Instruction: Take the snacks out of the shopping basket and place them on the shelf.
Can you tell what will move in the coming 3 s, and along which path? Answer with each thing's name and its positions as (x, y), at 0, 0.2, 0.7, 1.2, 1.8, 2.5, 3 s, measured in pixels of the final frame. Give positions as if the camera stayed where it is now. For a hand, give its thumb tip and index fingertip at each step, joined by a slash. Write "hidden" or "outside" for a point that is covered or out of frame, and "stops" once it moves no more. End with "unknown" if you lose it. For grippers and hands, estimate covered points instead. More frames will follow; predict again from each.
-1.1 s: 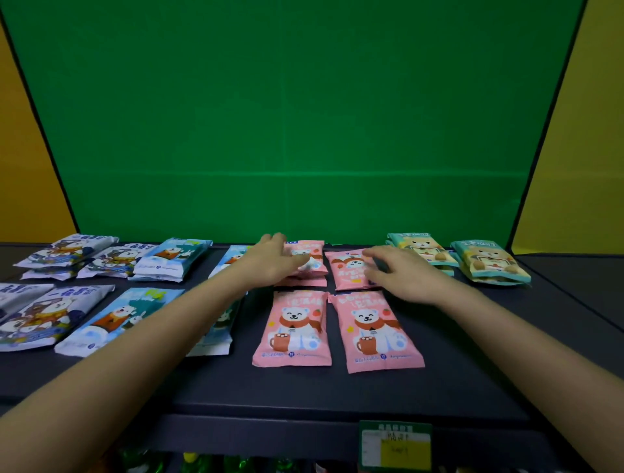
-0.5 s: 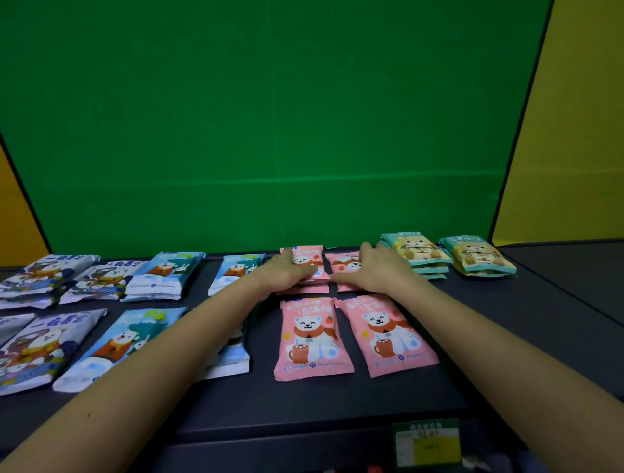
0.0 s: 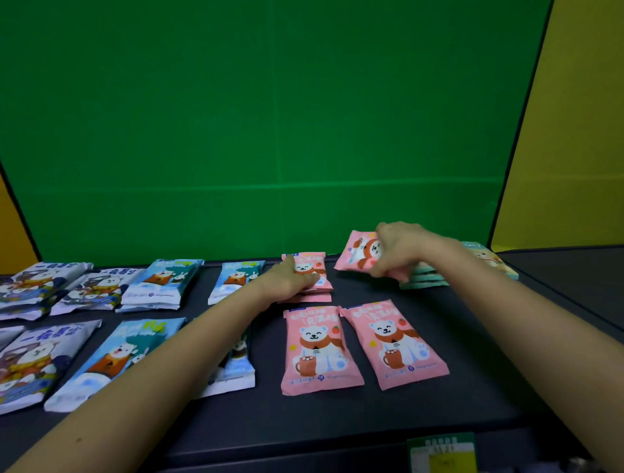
pink polar bear snack packet: (371, 254) (367, 267) (360, 277) (352, 274) (368, 275) stops
teal and yellow snack packet: (425, 255) (425, 255) (425, 255) (425, 255) (439, 254) (448, 247) (504, 337)
teal and yellow snack packet: (486, 258) (486, 258) (486, 258) (486, 258) (483, 260) (495, 254) (557, 323)
left hand: (319, 272)/(290, 253) (319, 272)/(290, 253) (318, 272)/(291, 252) (320, 273)/(293, 254) (416, 245)/(396, 256) (464, 247)/(406, 238) (512, 320)/(448, 290)
right hand: (372, 274)/(380, 257) (386, 277)/(357, 246) (348, 280)/(378, 273) (350, 282)/(356, 262) (463, 246)/(496, 257) (467, 248)/(484, 224) (542, 314)/(509, 276)

